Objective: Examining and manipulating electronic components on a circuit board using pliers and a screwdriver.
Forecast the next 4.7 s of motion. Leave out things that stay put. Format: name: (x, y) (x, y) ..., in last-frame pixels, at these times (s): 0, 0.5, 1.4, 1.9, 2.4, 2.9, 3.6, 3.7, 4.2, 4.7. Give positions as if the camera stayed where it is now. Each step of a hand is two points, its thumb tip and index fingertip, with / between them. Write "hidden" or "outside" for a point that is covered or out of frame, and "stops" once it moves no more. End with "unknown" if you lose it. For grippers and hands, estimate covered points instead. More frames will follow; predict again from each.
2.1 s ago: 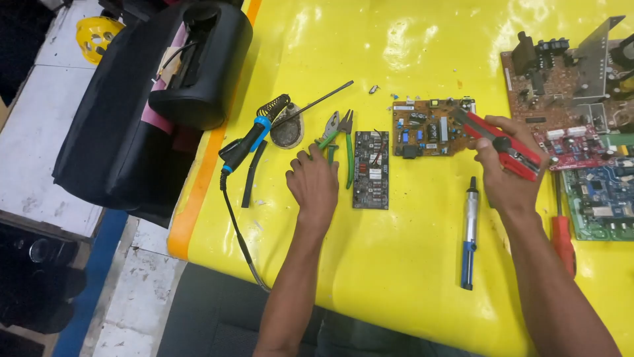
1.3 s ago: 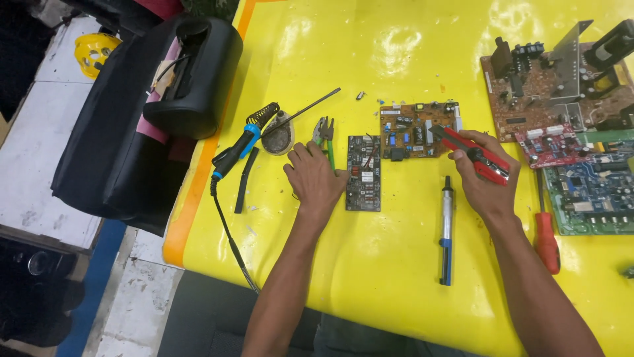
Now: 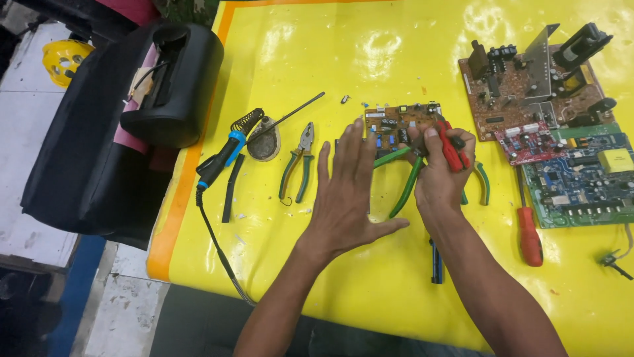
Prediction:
red utility knife: (450, 146) (459, 155) (475, 135) (452, 144) (452, 145) (456, 146) (452, 149) (452, 150) (440, 145) (421, 236)
bright green-handled cutters: (405, 168) (400, 159) (360, 141) (371, 146) (373, 144) (375, 147) stops
left hand: (407, 218)/(375, 134) (415, 209)/(322, 146) (377, 141)/(344, 133) (398, 146)/(355, 144) (403, 140)/(358, 138) (401, 145)/(355, 144) (402, 148)/(354, 147) (404, 150)/(355, 147) (404, 149)/(357, 147) (396, 149)/(355, 147)
right hand: (430, 130)/(447, 132) (434, 134)/(446, 139) (451, 136)/(458, 116) (441, 144)/(440, 126) (440, 142)/(441, 125) (442, 143)/(443, 128) (439, 147)/(438, 130) (439, 145)/(439, 127) (425, 140)/(428, 118) (419, 233)/(401, 224)

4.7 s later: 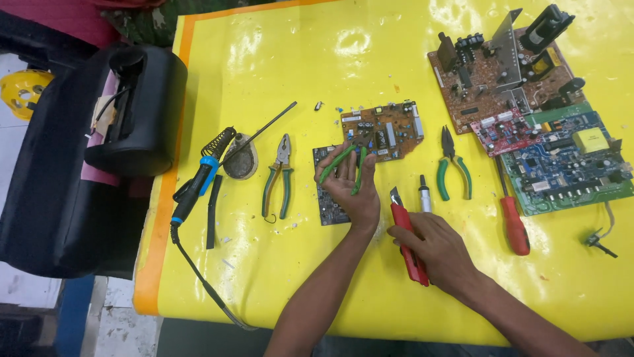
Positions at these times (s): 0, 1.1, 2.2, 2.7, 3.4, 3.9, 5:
red utility knife: (408, 240) (450, 179) (430, 146) (422, 140) (388, 164) (439, 154) (428, 155)
green-handled pointed pliers: (452, 161) (464, 146) stops
left hand: (372, 156)/(331, 158) (369, 157)/(336, 155) (388, 158)/(336, 156) (389, 160)/(338, 160) (399, 172)/(339, 162) (382, 174)/(330, 167) (385, 176)/(333, 168)
right hand: (406, 237)/(387, 230) (458, 193)/(444, 173) (410, 136)/(407, 129) (402, 130)/(404, 115) (392, 150)/(382, 148) (414, 139)/(407, 128) (406, 141)/(404, 135)

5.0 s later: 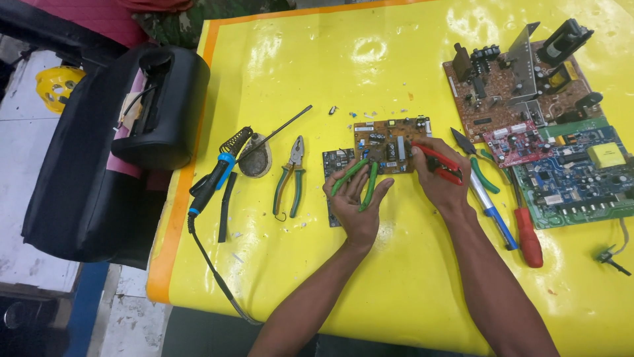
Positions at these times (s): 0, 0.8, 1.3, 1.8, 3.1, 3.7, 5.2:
left hand: (394, 182)/(344, 172) (391, 180)/(344, 173) (390, 178)/(340, 172) (389, 183)/(339, 177) (403, 186)/(349, 171) (405, 200)/(358, 173) (400, 188)/(366, 178)

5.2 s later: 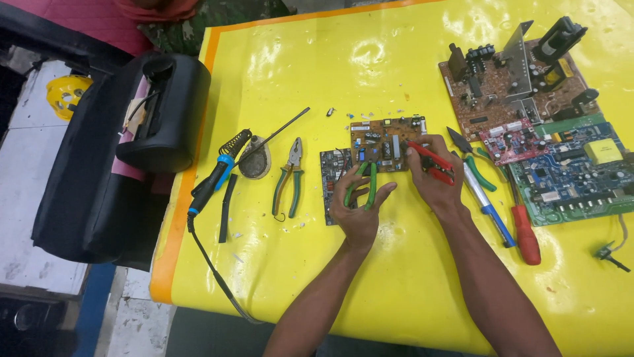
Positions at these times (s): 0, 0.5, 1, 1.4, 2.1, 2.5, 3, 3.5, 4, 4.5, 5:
red utility knife: (431, 162) (434, 162) (444, 160) (435, 161) (434, 155) (428, 157) (431, 159) stops
left hand: (394, 186)/(360, 177) (398, 187)/(364, 177) (392, 190)/(359, 180) (394, 190)/(360, 178) (393, 187)/(362, 177) (386, 182)/(355, 173) (388, 180)/(358, 172) (388, 180)/(356, 172) (388, 179)/(347, 168) stops

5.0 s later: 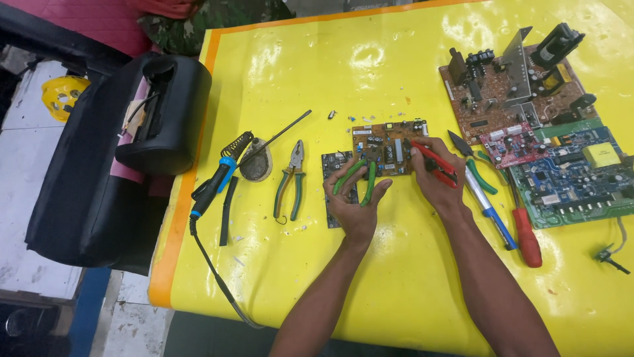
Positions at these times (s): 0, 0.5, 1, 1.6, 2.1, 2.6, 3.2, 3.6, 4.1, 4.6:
red utility knife: (435, 164) (437, 163) (435, 164) (439, 166) (428, 158) (431, 161) (429, 140) (426, 138) (413, 137) (394, 148)
bright green-handled cutters: (360, 174) (363, 172) (362, 173) (360, 173) (362, 173) (361, 173) (364, 163) (362, 151) (359, 147) (350, 148)
small brown circuit board: (389, 149) (390, 148) (391, 148) (391, 148) (389, 148) (391, 149) (389, 149) (386, 146) (385, 144) (381, 138)
left hand: (392, 182)/(347, 171) (396, 184)/(351, 170) (393, 182)/(349, 172) (392, 183)/(348, 172) (394, 183)/(349, 172) (392, 183)/(348, 172) (399, 175)/(351, 158) (392, 157)/(350, 145) (388, 152)/(348, 144) (378, 151)/(337, 148)
right hand: (414, 151)/(413, 144) (417, 148)/(415, 139) (415, 151)/(414, 141) (417, 153)/(416, 147) (410, 143)/(410, 130) (413, 146)/(413, 135) (403, 128)/(404, 120) (404, 127)/(402, 119) (395, 123)/(398, 113) (379, 134)/(384, 119)

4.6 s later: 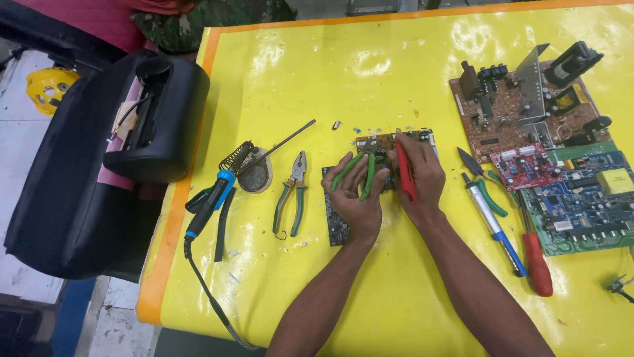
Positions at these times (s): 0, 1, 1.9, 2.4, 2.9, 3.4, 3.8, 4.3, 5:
red utility knife: (405, 169) (437, 160) (433, 165) (434, 168) (434, 167) (432, 168) (434, 169) (437, 168) (433, 163)
small dark rectangular circuit board: (336, 214) (336, 214) (336, 214) (336, 214) (327, 197) stops
right hand: (390, 153)/(396, 138) (416, 147)/(415, 137) (415, 148)/(414, 139) (417, 150)/(414, 141) (418, 150)/(414, 142) (416, 150)/(413, 142) (417, 151)/(414, 143) (418, 153)/(416, 142) (416, 147)/(418, 133)

